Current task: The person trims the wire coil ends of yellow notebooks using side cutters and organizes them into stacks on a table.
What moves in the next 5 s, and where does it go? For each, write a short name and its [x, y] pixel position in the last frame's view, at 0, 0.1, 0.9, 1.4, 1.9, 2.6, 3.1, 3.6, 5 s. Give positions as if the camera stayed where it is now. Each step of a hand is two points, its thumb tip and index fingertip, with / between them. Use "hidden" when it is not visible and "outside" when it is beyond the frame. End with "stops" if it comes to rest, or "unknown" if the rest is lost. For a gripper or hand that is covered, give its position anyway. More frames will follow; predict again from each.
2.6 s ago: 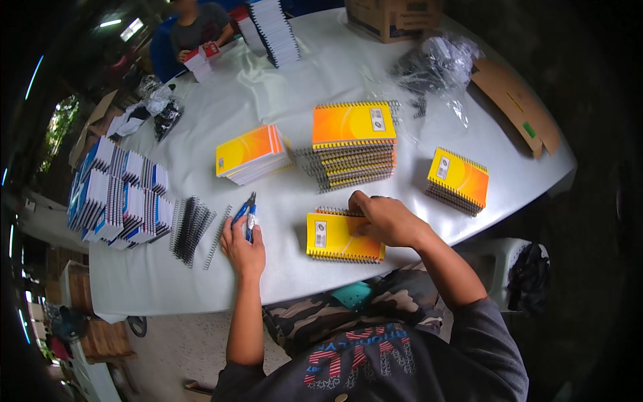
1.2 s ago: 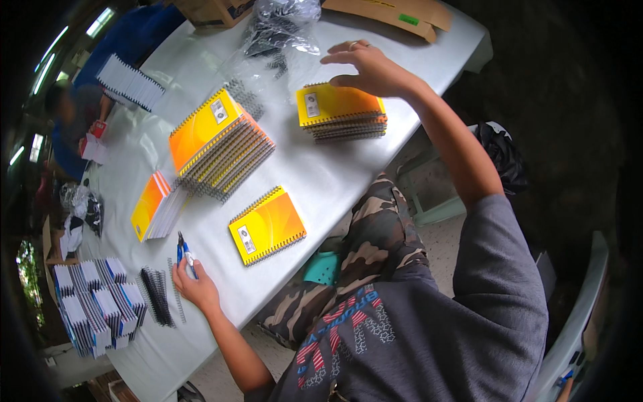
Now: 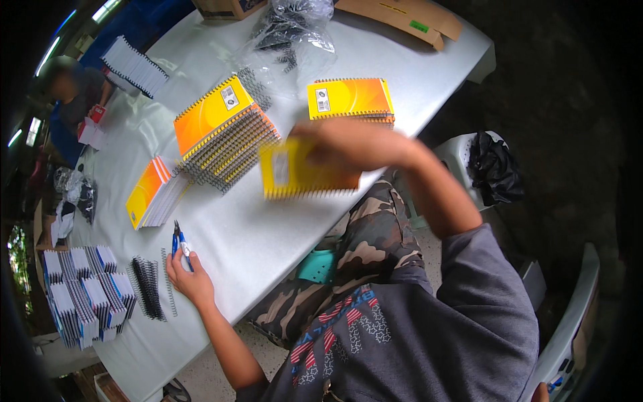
blue-handled side cutters: [180, 241] [181, 239] [183, 237] [184, 236] [186, 239] [182, 247] [182, 247] [182, 247] [191, 233]
yellow spiral notebook: [309, 167] [340, 109] [350, 93] stops
small bunch of yellow spiral notebooks: [213, 115] [213, 115] [213, 115] [213, 115] [213, 115] [223, 130] [272, 204] [262, 207] [304, 205]
small bunch of yellow spiral notebooks: hidden hidden hidden hidden hidden [236, 150] [285, 227] [272, 230] [311, 219]
right hand: [313, 159]/[295, 138] [339, 100]/[325, 81] [347, 78]/[331, 69] [289, 111]/[270, 102] [242, 123]/[238, 84] [266, 138]/[265, 107] [322, 233]/[313, 202] [296, 239]/[256, 170] [274, 240]/[260, 224]

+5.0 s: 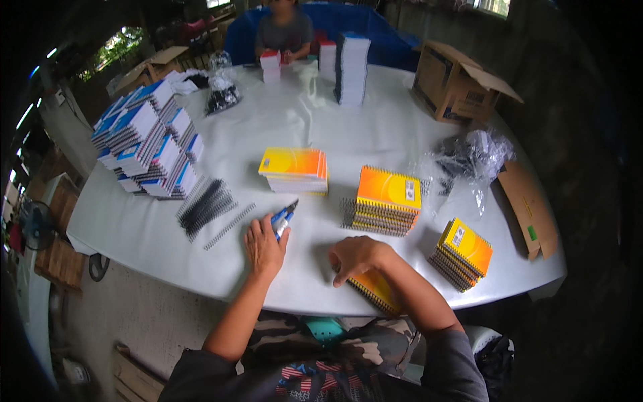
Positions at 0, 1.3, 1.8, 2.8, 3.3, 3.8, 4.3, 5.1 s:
blue-handled side cutters: [283, 217] [342, 302] [343, 307] [334, 301] [332, 292] [330, 302] [338, 289] [328, 282]
left hand: [287, 230]/[270, 214] [335, 286]/[359, 303] [336, 289]/[363, 306] [325, 283]/[349, 304] [339, 299]/[317, 297] [323, 279]/[349, 305] [344, 292]/[321, 299] [335, 290]/[313, 290]
right hand: [338, 285]/[336, 266] [340, 270]/[344, 263] [339, 266]/[343, 261] [335, 264]/[338, 258] [331, 264]/[335, 258] [336, 258]/[339, 254] [337, 258]/[340, 253] [450, 180]/[454, 177]

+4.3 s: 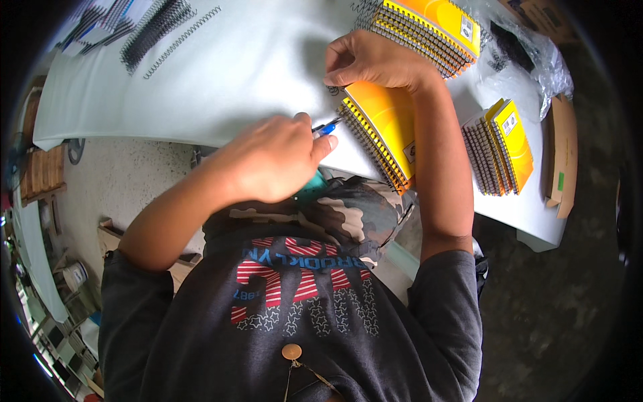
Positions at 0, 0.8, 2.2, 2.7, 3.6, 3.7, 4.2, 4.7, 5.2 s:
blue-handled side cutters: [323, 130] [310, 117] [276, 70] [341, 73] [288, 148] [299, 156] [304, 156] [312, 151] [303, 143]
small bunch of yellow spiral notebooks: [386, 126] [392, 123] [365, 110] [380, 115] [387, 103] [375, 120] [372, 120] [372, 116] [372, 114]
small bunch of yellow spiral notebooks: [372, 149] [368, 145] [356, 128] [368, 148] [366, 148] [364, 145] stops
left hand: [332, 137]/[296, 141] [318, 132]/[286, 127] [298, 94]/[287, 76] [338, 92]/[332, 71] [283, 128]/[316, 149] [294, 134]/[328, 158] [299, 126]/[329, 156] [304, 120]/[339, 156] [300, 113]/[323, 150]
right hand: [329, 83]/[336, 79] [521, 53]/[525, 55] [389, 155]/[437, 105] [381, 172]/[422, 150] [316, 107]/[311, 81] [316, 102]/[308, 83] [306, 105]/[313, 93] [305, 90]/[309, 82] [302, 90]/[307, 81]

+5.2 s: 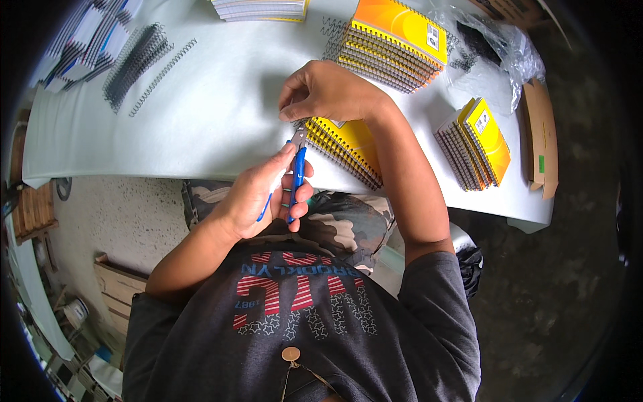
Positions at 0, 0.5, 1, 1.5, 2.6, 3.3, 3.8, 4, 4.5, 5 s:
blue-handled side cutters: [291, 169] [298, 171] [290, 168] [277, 173] [273, 177] [191, 64] [201, 74] [198, 77] stops
small bunch of yellow spiral notebooks: [352, 135] [351, 134] [353, 135] [354, 136] [362, 141] [382, 141] [382, 141] [382, 141] [388, 134] [459, 139]
left hand: [285, 142]/[310, 173] [288, 139]/[325, 172] [278, 136]/[315, 170] [273, 141]/[300, 177] [263, 146]/[300, 180] [210, 74]/[209, 68] [218, 78]/[211, 69] [215, 81]/[208, 70] stops
right hand: [285, 118]/[288, 108] [285, 117]/[288, 108] [285, 116]/[287, 106] [281, 117]/[284, 106] [281, 116]/[281, 106] [278, 105]/[277, 95] [490, 67]/[503, 45] [377, 158]/[412, 91] [364, 166]/[398, 104] [428, 170]/[471, 114]

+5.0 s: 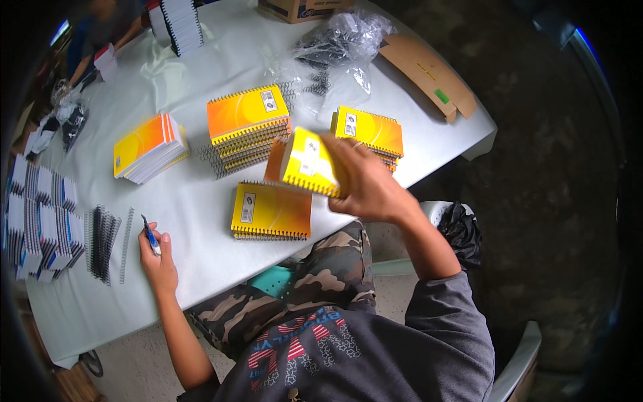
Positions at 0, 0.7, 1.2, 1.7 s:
small bunch of yellow spiral notebooks: [318, 166] [370, 124] [370, 128] [373, 132]
right hand: [330, 198]/[328, 133] [367, 162]/[368, 112] [366, 165]/[373, 104] [293, 244]/[275, 215]

